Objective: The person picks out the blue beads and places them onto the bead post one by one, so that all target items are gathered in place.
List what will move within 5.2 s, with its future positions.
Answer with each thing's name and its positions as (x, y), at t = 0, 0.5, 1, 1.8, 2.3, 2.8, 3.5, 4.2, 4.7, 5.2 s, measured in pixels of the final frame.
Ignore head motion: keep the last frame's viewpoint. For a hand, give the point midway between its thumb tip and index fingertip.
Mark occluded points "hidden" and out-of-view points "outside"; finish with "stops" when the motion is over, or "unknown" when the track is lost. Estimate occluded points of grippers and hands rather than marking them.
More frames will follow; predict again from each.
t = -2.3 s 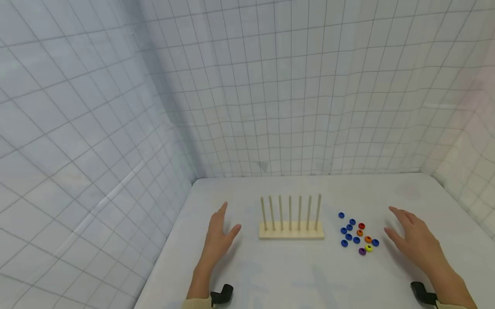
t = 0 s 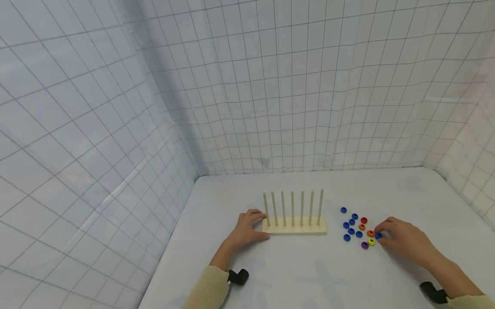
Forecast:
blue bead: (378, 236) (381, 228) (376, 223) (369, 214) (363, 206) (358, 205) (346, 197) (332, 190) (324, 190) (323, 191)
right hand: (369, 239) (370, 231) (365, 225) (359, 217) (352, 208) (347, 206) (336, 199) (322, 191) (313, 190) (313, 192)

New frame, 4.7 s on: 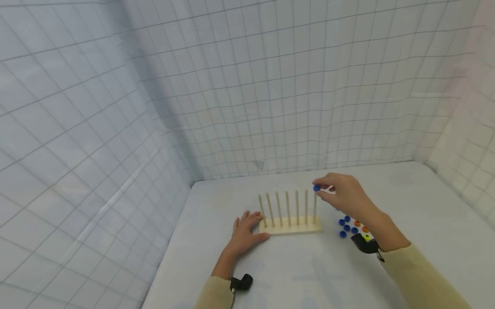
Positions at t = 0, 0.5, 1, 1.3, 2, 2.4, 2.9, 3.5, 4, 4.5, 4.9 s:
blue bead: (316, 188) (316, 189) (315, 190) (315, 191) (316, 193) (315, 195) (315, 198) (315, 202) (314, 205) (314, 209) (314, 212)
right hand: (307, 189) (306, 190) (305, 191) (305, 192) (306, 194) (306, 197) (306, 199) (306, 204) (305, 208) (305, 211) (305, 214)

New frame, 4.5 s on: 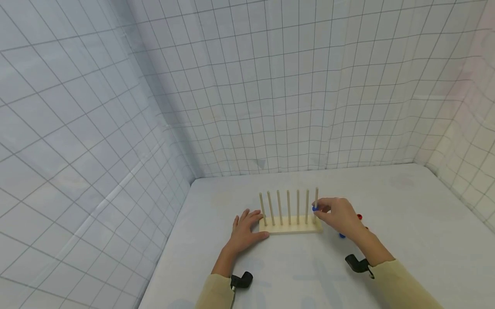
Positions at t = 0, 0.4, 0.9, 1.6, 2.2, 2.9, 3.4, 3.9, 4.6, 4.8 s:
blue bead: (315, 209) (314, 212) (314, 214) (315, 218) (314, 220) stops
right hand: (306, 211) (305, 213) (305, 216) (305, 220) (306, 223) (307, 221) (318, 209) (333, 207) (343, 212) (343, 214)

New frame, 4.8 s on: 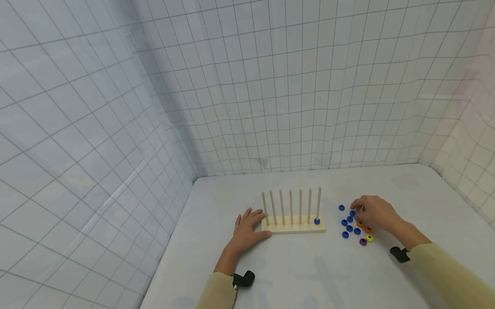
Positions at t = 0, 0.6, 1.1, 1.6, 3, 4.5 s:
blue bead: (353, 214) (352, 213) (355, 210) (356, 206) (356, 191) (332, 185)
right hand: (346, 214) (345, 214) (347, 213) (347, 208) (347, 194) (324, 188)

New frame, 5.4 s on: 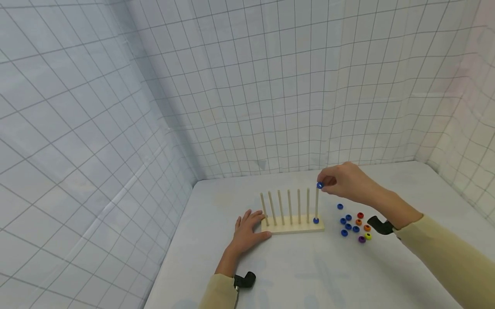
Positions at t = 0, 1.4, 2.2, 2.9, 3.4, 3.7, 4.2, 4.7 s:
blue bead: (319, 185) (317, 187) (317, 190) (316, 193) (316, 195) (316, 197) (316, 200) (316, 203)
right hand: (313, 189) (309, 190) (309, 192) (310, 194) (310, 198) (310, 199) (310, 203) (310, 206)

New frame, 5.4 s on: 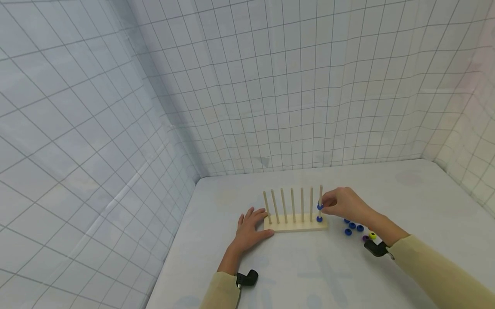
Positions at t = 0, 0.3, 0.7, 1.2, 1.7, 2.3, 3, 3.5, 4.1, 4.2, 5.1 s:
right hand: (313, 210) (312, 212) (313, 214) (312, 216) (312, 217) (313, 217) (326, 207) (338, 203) (341, 212) stops

